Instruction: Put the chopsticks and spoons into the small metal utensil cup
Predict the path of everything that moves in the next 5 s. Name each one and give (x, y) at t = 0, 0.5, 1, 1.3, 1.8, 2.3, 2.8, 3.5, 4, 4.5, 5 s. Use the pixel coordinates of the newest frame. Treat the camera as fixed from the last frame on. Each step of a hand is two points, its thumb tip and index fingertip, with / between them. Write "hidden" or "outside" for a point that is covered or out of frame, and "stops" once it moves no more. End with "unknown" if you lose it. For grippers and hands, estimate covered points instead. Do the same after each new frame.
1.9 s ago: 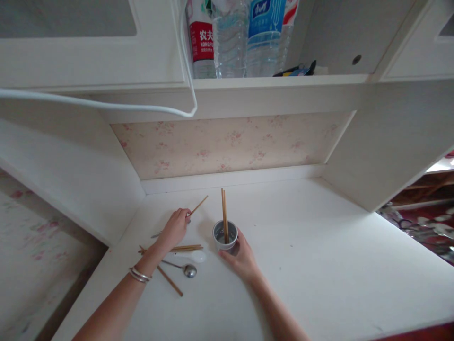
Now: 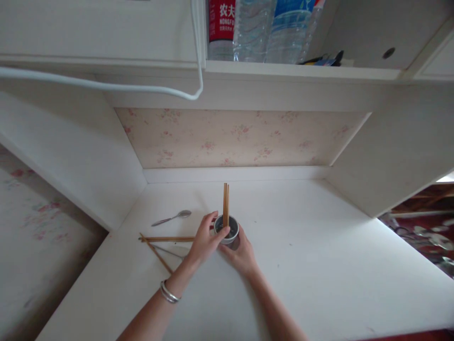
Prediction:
wooden chopstick: (162, 260) (162, 260) (153, 254) (151, 250) (141, 248) (242, 200) (235, 217) hidden hidden hidden hidden
wooden chopstick: (171, 241) (171, 241) (171, 241) (171, 241) (171, 241) (171, 241) (171, 241) (171, 241) (171, 241) (168, 237) (187, 208)
left hand: (226, 226)/(219, 212) (232, 242)/(219, 220) (231, 249)/(219, 225) stops

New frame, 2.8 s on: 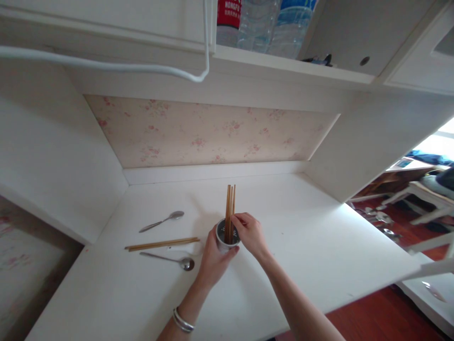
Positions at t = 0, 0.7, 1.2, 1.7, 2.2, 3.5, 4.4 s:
wooden chopstick: (165, 245) (165, 245) (165, 245) (163, 242) (187, 208) (226, 214) hidden
left hand: (236, 246)/(223, 223) (235, 248)/(226, 224) (184, 244)/(188, 244) (164, 244)/(166, 245) (189, 214)/(191, 210) (226, 218)/(227, 217) (235, 240)/(223, 219)
right hand: (234, 216)/(230, 219) (222, 251)/(229, 222) stops

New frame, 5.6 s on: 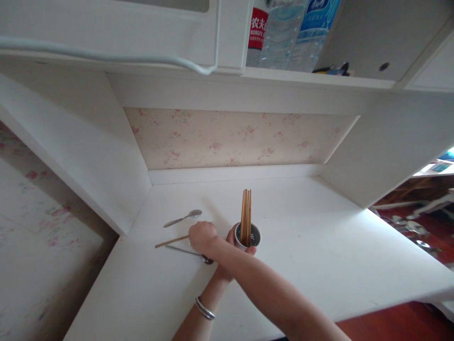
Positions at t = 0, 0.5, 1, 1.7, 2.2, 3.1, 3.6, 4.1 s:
wooden chopstick: (186, 237) (182, 219) (264, 198) (255, 219) hidden hidden hidden hidden
round-bowled metal spoon: (192, 253) (192, 253) (192, 253) (192, 253) (192, 253) (193, 254) (196, 237) (237, 223)
right hand: (192, 236)/(192, 235) (189, 222)/(186, 220) (264, 199)/(271, 186) (256, 217)/(252, 215) (252, 240)/(254, 219) (254, 251)/(250, 226) stops

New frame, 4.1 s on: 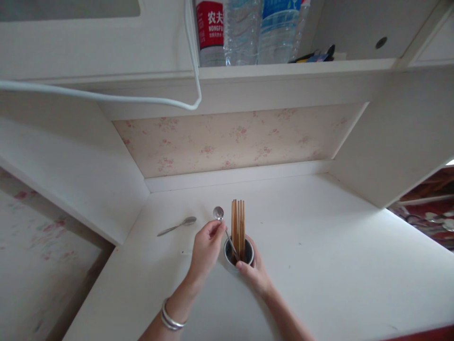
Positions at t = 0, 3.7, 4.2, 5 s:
perforated metal utensil cup: (239, 252) (225, 258) (233, 258) (237, 257)
oval metal spoon: (177, 226) (238, 239) (253, 237) (247, 247)
left hand: (226, 223)/(227, 225) (235, 270)/(234, 239) stops
right hand: (239, 264)/(238, 235) (230, 237)/(224, 239) (252, 234)/(254, 234) (239, 272)/(238, 244)

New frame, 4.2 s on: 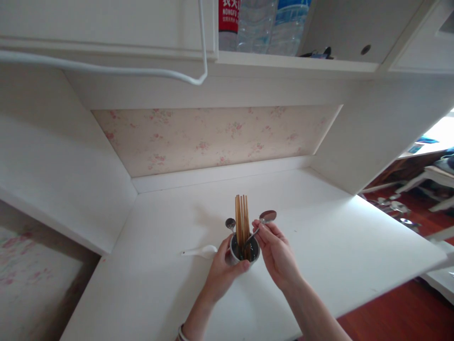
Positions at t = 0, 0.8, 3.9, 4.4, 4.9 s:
perforated metal utensil cup: (243, 250) (246, 249) (261, 225) (288, 191) (287, 190)
round-bowled metal spoon: (233, 233) (237, 232) (259, 204) (291, 174) (291, 173)
oval metal spoon: (258, 228) (253, 237) (273, 214) (298, 183) (299, 183)
white ceramic soup spoon: (201, 251) (201, 251) (262, 219) (289, 185) (289, 184)
left hand: (250, 261)/(241, 232) (248, 261)/(237, 231) (223, 255)/(216, 272) (220, 254)/(212, 271) (219, 251)/(211, 267)
right hand: (261, 224)/(262, 225) (251, 263)/(244, 237) (259, 230)/(262, 214) (280, 189)/(284, 185) (279, 192)/(283, 187)

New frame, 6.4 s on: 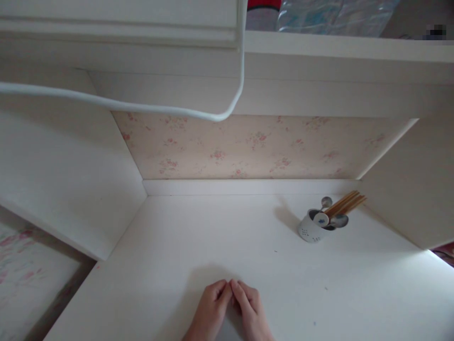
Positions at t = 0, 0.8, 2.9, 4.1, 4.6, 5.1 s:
perforated metal utensil cup: (314, 226) (314, 226) (309, 226) outside outside (203, 340)
round-bowled metal spoon: (326, 206) (326, 206) (315, 205) hidden hidden hidden
oval metal spoon: (337, 222) (337, 222) (328, 220) hidden hidden hidden
white ceramic soup spoon: (321, 220) (321, 220) (313, 219) (168, 324) (171, 309) (175, 299)
left hand: (234, 281)/(230, 301) (234, 279)/(235, 297) (234, 285)/(226, 302) (182, 256)/(188, 261) (175, 258)/(187, 258) (176, 256)/(185, 258)
right hand: (232, 283)/(235, 307) (233, 279)/(232, 297) (294, 226)/(312, 223) outside (221, 311)/(206, 327) (212, 316)/(193, 327)

